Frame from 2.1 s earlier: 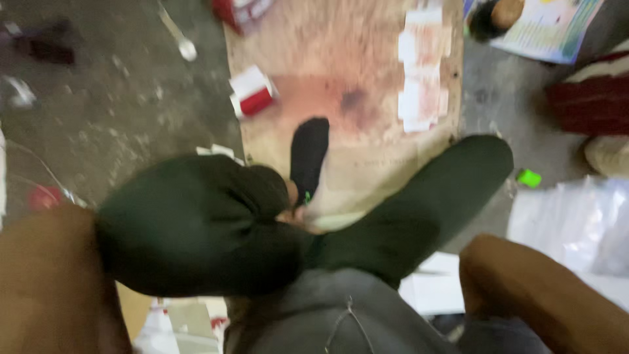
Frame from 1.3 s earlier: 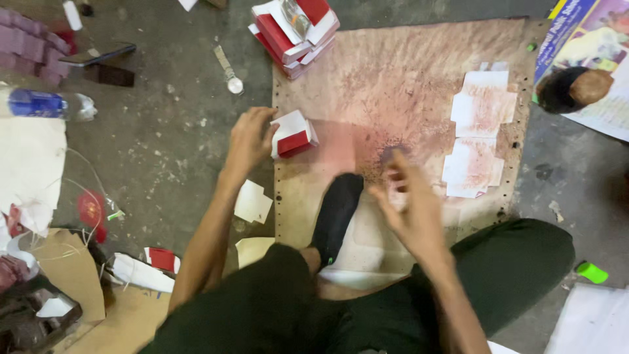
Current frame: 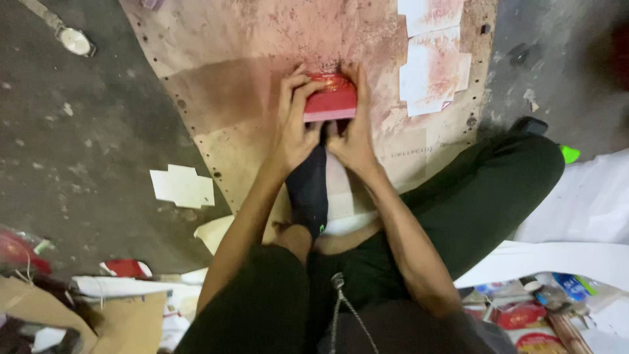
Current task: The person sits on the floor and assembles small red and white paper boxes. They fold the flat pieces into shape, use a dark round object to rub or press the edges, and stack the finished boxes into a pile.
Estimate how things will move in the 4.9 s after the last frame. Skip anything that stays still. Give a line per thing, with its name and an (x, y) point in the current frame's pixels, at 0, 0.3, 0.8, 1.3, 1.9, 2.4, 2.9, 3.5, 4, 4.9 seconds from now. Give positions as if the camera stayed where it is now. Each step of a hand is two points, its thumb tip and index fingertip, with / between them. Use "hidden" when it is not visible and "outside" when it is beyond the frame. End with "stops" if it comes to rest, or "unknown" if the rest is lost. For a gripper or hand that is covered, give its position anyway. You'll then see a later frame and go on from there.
stack of red and white flat box blanks: (329, 97) (328, 102) (322, 124) (327, 135) (324, 129) (327, 121) (342, 127) (344, 127) (350, 120) (373, 115)
left hand: (314, 133)/(316, 97) (308, 125)/(309, 99) (318, 125)/(309, 99) (321, 140)/(320, 131) (338, 143)/(331, 131) (336, 134)/(328, 123) (331, 143)/(324, 131) (326, 147)/(320, 140) (333, 142)/(324, 133) (357, 131)/(354, 117)
right hand: (331, 125)/(369, 79) (324, 123)/(359, 81) (331, 125)/(336, 102) (342, 145)/(341, 142) (365, 130)/(373, 122) (358, 126)/(364, 117) (361, 131)/(372, 124) (402, 122)/(402, 114) (364, 134)/(370, 126) (376, 123)/(400, 108)

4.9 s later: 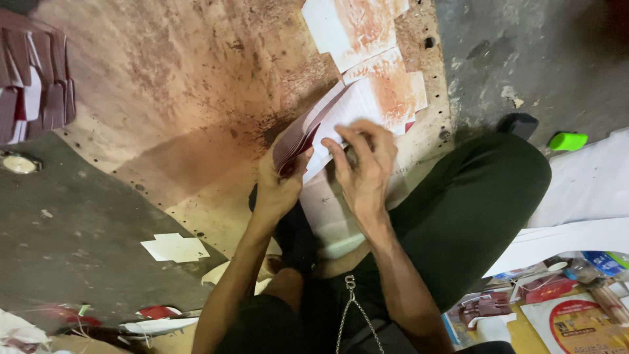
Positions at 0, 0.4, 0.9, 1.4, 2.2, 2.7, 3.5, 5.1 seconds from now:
stack of red and white flat box blanks: (324, 128) (314, 121) (286, 98) (290, 110) (299, 102) (298, 107) (320, 122) (320, 122)
left hand: (311, 147)/(307, 130) (296, 161)/(292, 132) (290, 162)/(305, 139) (307, 148)/(302, 126) (296, 149)/(306, 107) (304, 148)/(310, 99) (303, 156)/(319, 113) outside
right hand: (328, 140)/(351, 118) (324, 128)/(369, 87) (323, 114)/(347, 62) (317, 107)/(350, 63) (325, 106)/(379, 59) (331, 99)/(379, 54) outside unknown

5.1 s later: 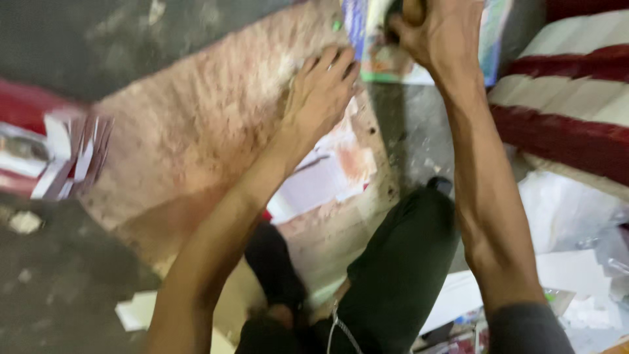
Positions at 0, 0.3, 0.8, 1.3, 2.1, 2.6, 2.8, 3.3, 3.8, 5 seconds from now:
dark round pad with wooden handle: hidden outside (433, 25) outside (464, 111) (447, 65) (424, 53) (354, 184) (290, 171) (458, 43)
left hand: (358, 94)/(357, 65) (358, 89)/(356, 57) (367, 87)/(366, 54) (368, 90)/(367, 60) (291, 207)/(284, 192) (295, 214)/(288, 196) (294, 209)/(288, 189) (290, 201)/(258, 166) (283, 206)/(256, 165) (285, 205)/(302, 179)

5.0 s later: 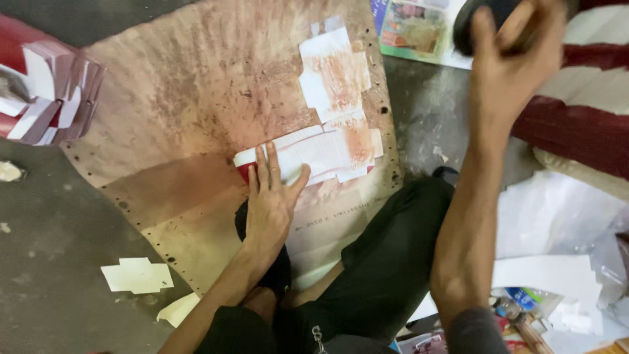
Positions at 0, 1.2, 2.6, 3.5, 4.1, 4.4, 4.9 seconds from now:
dark round pad with wooden handle: (496, 25) (295, 148) (376, 124) (313, 168) (351, 156) (361, 182) (353, 169)
left hand: (284, 190)/(304, 164) (280, 189)/(258, 143) (291, 187)/(312, 162) (280, 182)/(269, 143) (287, 181)/(308, 155) (283, 190)/(307, 160) (282, 193)/(306, 162)
right hand: (463, 34)/(496, 13) (291, 175)/(295, 154) (353, 156)/(350, 135) (302, 156)/(309, 137) (338, 154)/(339, 135) (347, 175)/(356, 156) (339, 167)/(354, 150)

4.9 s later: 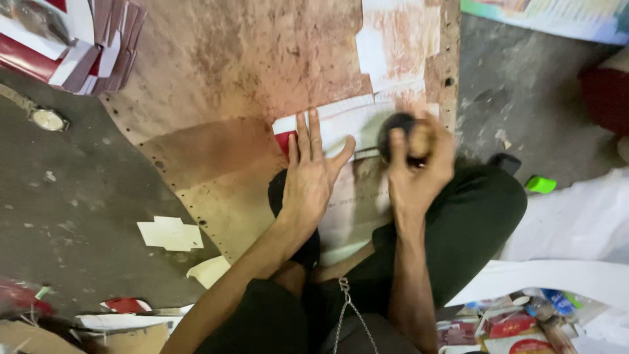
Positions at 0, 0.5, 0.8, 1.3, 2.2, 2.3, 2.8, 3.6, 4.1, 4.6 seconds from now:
stack of red and white flat box blanks: (336, 128) (336, 128) (336, 128) (336, 128) (336, 128) (336, 128) (336, 128) (378, 130) (381, 114) (349, 142)
smaller stack of red and white flat box blanks: hidden hidden hidden hidden hidden hidden (312, 139) (198, 154) stops
dark round pad with wooden handle: (406, 140) (404, 131) (569, 70) (569, 60) (569, 43) stops
left hand: (321, 158)/(352, 126) (325, 160)/(350, 129) (342, 169)/(341, 133) (341, 171)/(328, 143) (327, 148)/(344, 115) (334, 150)/(349, 118) (278, 159)/(260, 135) (360, 137)/(366, 86) (355, 109)/(363, 87) (347, 168)/(340, 137)
right hand: (393, 135)/(414, 117) (392, 123)/(430, 110) (596, 74)/(590, 70) outside (381, 169)/(385, 129) (360, 184)/(378, 144) (343, 182)/(401, 119) (366, 184)/(414, 148) (362, 190)/(402, 164) (385, 191)/(400, 171)

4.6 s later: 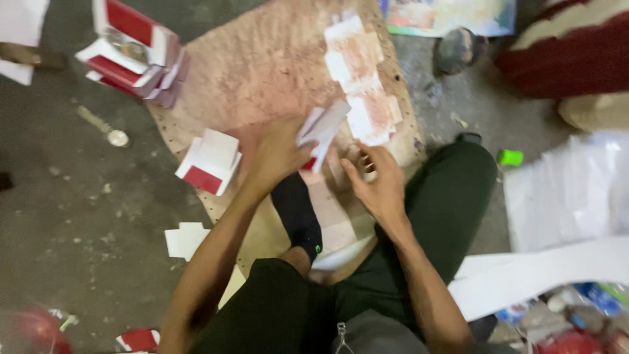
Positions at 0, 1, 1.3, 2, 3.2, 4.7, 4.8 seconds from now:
stack of red and white flat box blanks: (319, 135) (292, 164) (280, 154) (277, 142) (267, 148) (286, 164) (265, 140)
left hand: (317, 145)/(309, 125) (282, 179)/(279, 163) (267, 167)/(260, 149) (262, 156)/(258, 142) (247, 168)/(246, 137) (280, 165)/(273, 153) (284, 170)/(275, 156)
right hand: (348, 159)/(357, 141) (293, 166)/(303, 157) (327, 172)/(333, 165) (315, 171)/(312, 160) (300, 157)/(312, 145) (313, 160)/(309, 153) (311, 161)/(308, 154)

